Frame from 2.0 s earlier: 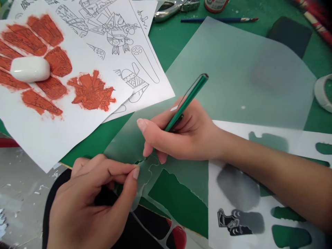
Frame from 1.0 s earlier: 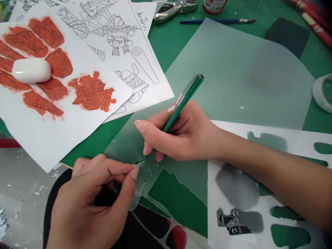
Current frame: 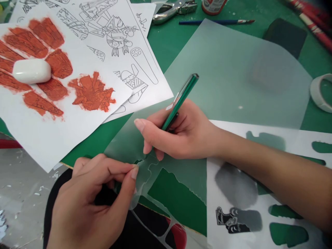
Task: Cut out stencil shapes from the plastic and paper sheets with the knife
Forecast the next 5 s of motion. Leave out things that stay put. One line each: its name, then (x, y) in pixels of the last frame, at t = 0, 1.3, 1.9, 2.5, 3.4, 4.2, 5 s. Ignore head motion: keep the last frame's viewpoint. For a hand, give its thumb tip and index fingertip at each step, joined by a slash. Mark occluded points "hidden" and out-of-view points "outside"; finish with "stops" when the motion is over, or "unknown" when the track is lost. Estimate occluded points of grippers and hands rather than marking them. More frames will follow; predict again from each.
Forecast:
green utility knife: (173, 114) (177, 113) (177, 113) (177, 111) (177, 108) (180, 92) (190, 117)
translucent plastic sheet: (217, 105) (217, 105) (217, 106) (217, 105) (216, 105) (224, 106) (225, 104)
left hand: (127, 168)/(133, 175) (125, 171)/(129, 176) (126, 170)/(130, 175) (127, 171)/(128, 175) (127, 171)/(128, 175) (138, 167)/(143, 166) (139, 161)/(143, 173)
right hand: (129, 134)/(163, 153) (113, 137)/(159, 155) (119, 130)/(165, 152) (111, 124)/(168, 147) (116, 119)/(163, 152) unknown

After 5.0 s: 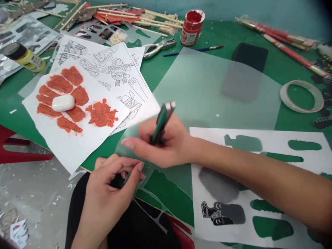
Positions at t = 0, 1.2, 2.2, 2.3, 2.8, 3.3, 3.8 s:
green utility knife: (160, 129) (159, 127) (127, 91) (116, 62) (115, 111) (120, 116) (126, 122)
translucent plastic sheet: (200, 115) (196, 117) (186, 127) (192, 124) (189, 116) (188, 116) (190, 119)
left hand: (136, 163)/(140, 173) (137, 164)/(142, 172) (141, 167)/(142, 175) (142, 167)/(144, 177) (138, 166)/(143, 178) (137, 166)/(140, 180) (137, 166)/(140, 175)
right hand: (111, 148)/(158, 148) (121, 150)/(131, 165) (109, 65)/(116, 101) (108, 51)/(114, 104) (63, 99)/(121, 114) (86, 96)/(107, 114) (102, 91)/(116, 118)

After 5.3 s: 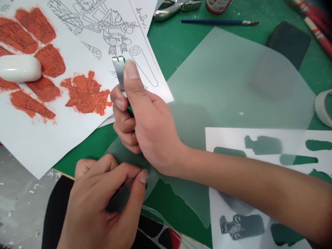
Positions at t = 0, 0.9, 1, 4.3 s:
green utility knife: (130, 109) (173, 61) hidden (221, 152)
translucent plastic sheet: (215, 113) (228, 111) (223, 116) (216, 110)
left hand: (137, 171)/(139, 190) (144, 166)/(142, 181) (145, 164)/(142, 177) (138, 170)/(145, 174)
right hand: (111, 57)/(129, 108) outside/(173, 59) unknown

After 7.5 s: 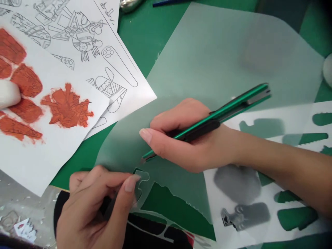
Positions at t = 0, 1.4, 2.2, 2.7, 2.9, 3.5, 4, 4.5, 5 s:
green utility knife: (205, 125) (232, 142) (234, 193) (225, 200) (213, 171) (220, 199) (215, 187) (216, 193) (213, 194)
translucent plastic sheet: hidden (217, 97) (204, 104) (200, 107) (198, 108) (199, 107) (199, 106) (202, 106) (202, 106)

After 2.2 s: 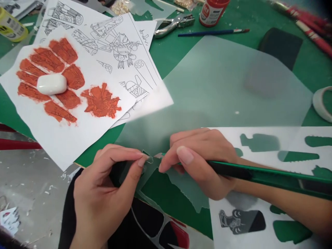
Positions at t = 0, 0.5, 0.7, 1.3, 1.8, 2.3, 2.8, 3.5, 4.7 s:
green utility knife: (233, 171) (227, 174) (219, 157) (222, 178) (219, 171) (220, 175) (217, 177) (218, 181) (214, 178)
right hand: (172, 148)/(168, 178) (168, 154)/(172, 180) (170, 150)/(167, 166) (175, 160)/(187, 178) (177, 155)/(175, 172) (169, 156)/(173, 174) (172, 154)/(176, 174) (172, 156)/(172, 179) (172, 158)/(179, 177)

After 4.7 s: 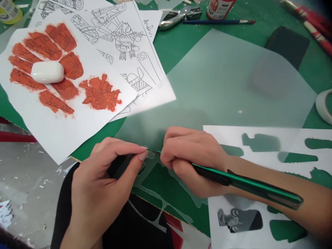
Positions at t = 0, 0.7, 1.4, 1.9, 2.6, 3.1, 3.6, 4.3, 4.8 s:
green utility knife: (218, 176) (218, 173) (218, 173) (219, 174) (218, 177) (218, 183) (220, 184) (220, 190) (216, 147)
right hand: (173, 155)/(181, 174) (175, 151)/(183, 175) (175, 151)/(187, 176) (174, 152)/(185, 174) (172, 156)/(180, 174) (170, 156)/(179, 175) (172, 155)/(179, 177) (171, 160)/(173, 179) (164, 169)/(159, 168)

